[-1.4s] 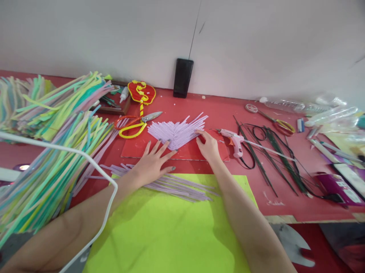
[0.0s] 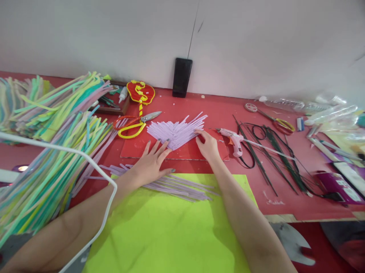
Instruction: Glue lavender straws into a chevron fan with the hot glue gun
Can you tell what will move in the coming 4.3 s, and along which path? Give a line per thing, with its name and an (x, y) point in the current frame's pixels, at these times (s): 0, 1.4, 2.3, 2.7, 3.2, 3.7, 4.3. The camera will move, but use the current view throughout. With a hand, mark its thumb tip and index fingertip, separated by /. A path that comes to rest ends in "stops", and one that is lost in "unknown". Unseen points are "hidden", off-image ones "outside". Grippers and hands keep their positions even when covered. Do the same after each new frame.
left hand: (173, 169)/(171, 150) (172, 169)/(171, 149) (172, 169)/(170, 150) (173, 169)/(170, 149) (172, 170)/(170, 151) (167, 153)/(167, 140) (152, 140)/(151, 127)
right hand: (198, 139)/(193, 133) (197, 137)/(193, 134) (178, 150)/(172, 146) (178, 149)/(173, 147) (177, 150)/(172, 147) (194, 139)/(188, 136) (195, 139)/(193, 134)

